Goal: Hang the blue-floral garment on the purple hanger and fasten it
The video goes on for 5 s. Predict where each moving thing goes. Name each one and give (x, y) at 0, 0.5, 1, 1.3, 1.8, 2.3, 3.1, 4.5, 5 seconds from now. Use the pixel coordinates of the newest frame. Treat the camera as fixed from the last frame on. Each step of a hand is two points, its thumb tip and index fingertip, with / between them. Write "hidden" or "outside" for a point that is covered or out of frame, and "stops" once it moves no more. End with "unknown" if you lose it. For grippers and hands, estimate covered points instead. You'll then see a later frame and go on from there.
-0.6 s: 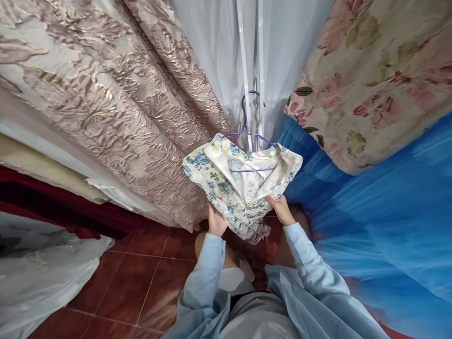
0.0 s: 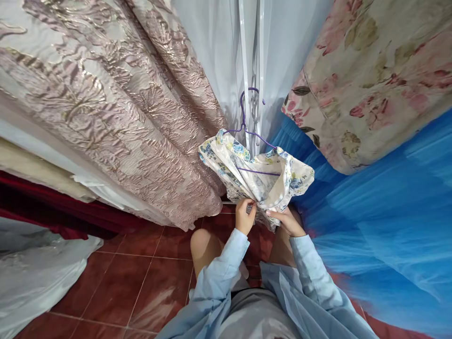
white garment with blue floral print: (254, 177) (246, 174) (243, 175) (255, 177) (256, 177) (249, 180) (251, 181) (248, 222) (280, 225)
purple wire hanger: (247, 148) (245, 146) (245, 145) (246, 135) (247, 139) stops
left hand: (254, 205)/(254, 205) (254, 213)/(255, 220) (253, 189)/(255, 197) (261, 137)/(261, 149) (254, 156)/(251, 162) (243, 156)/(248, 160) (250, 157)/(250, 158) (254, 196)/(251, 194) (248, 219)/(241, 224)
right hand: (266, 212)/(264, 198) (254, 218)/(261, 213) (246, 213)/(246, 221) (249, 208)/(252, 217) (258, 181)/(254, 187) (251, 155)/(250, 168) (255, 156)/(251, 169) (245, 206)/(245, 210) (301, 192)/(300, 195)

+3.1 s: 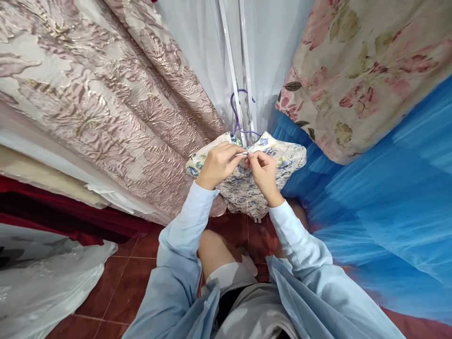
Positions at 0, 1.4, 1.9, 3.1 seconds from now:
white garment with blue floral print: (247, 177) (249, 217) (280, 218) (245, 171)
left hand: (245, 155)/(245, 156) (253, 192)/(251, 191) (249, 214)/(244, 220) (194, 130)/(195, 131)
right hand: (249, 153)/(248, 166) (245, 202)/(246, 207) (297, 185)/(297, 188) (269, 144)/(282, 153)

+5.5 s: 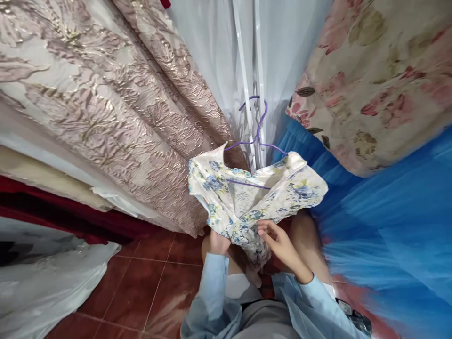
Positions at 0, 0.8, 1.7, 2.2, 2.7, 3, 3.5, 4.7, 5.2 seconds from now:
white garment with blue floral print: hidden (264, 189) (272, 185) (269, 183) (264, 190) (267, 194) (269, 181) (297, 188) (299, 238)
purple wire hanger: hidden (268, 149) (265, 152) (263, 148) (264, 142) (266, 146) (266, 144) (256, 156) (269, 146)
right hand: (258, 231)/(256, 226) (268, 219)/(271, 223) (256, 229)/(260, 241) (256, 177)/(255, 188) (258, 154)/(257, 167) (264, 164)/(262, 172) (260, 182)/(264, 191) (272, 242)/(266, 237) (292, 243)/(284, 245)

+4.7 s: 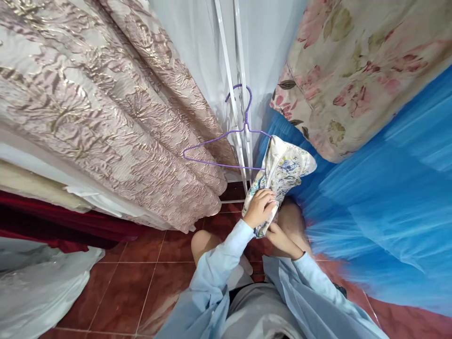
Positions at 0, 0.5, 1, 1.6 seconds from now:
white garment with blue floral print: (281, 177) (284, 222) (270, 228) (235, 200)
purple wire hanger: (242, 147) (254, 137) stops
left hand: (276, 204)/(278, 206) (276, 216)/(276, 214) unknown
right hand: (260, 229)/(255, 225) (278, 227)/(271, 230) (299, 220)/(298, 224) (266, 218)/(262, 217)

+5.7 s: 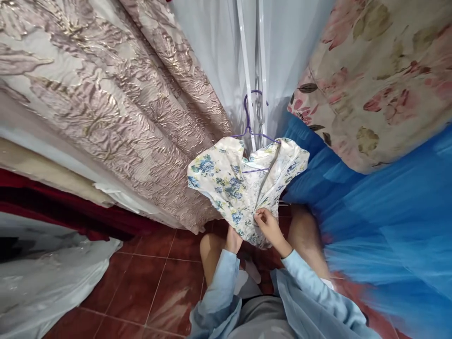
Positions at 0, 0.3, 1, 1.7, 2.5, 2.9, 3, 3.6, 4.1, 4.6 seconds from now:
white garment with blue floral print: (247, 184) (247, 182) (252, 178) (254, 188) (254, 178) (278, 205) (278, 226) (279, 203) (262, 187) (257, 172)
right hand: (255, 216)/(255, 215) (254, 217)/(259, 222) (253, 189)/(257, 197) (251, 157)/(254, 161) (252, 201)/(252, 203) (252, 217)/(252, 203) (263, 223)/(264, 223) (306, 158)/(307, 160) (285, 159)/(292, 161) (284, 155)/(288, 165)

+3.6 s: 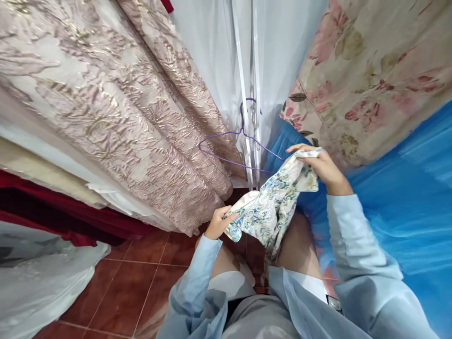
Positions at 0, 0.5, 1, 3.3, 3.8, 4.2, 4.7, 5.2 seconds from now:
white garment with blue floral print: (272, 202) (257, 188) (251, 173) hidden hidden (254, 189) (263, 185) (271, 181)
purple wire hanger: (242, 150) (242, 150) (242, 150) hidden hidden (255, 157) (265, 151) (262, 151)
left hand: (237, 214)/(235, 218) (213, 166)/(212, 166) unknown
right hand: (296, 161)/(297, 162) (277, 161)/(283, 163) (276, 157)/(280, 167) (297, 234)/(293, 233) (268, 235)/(264, 233) (247, 212)/(249, 215) (268, 215)/(269, 218) (261, 222)/(263, 227)

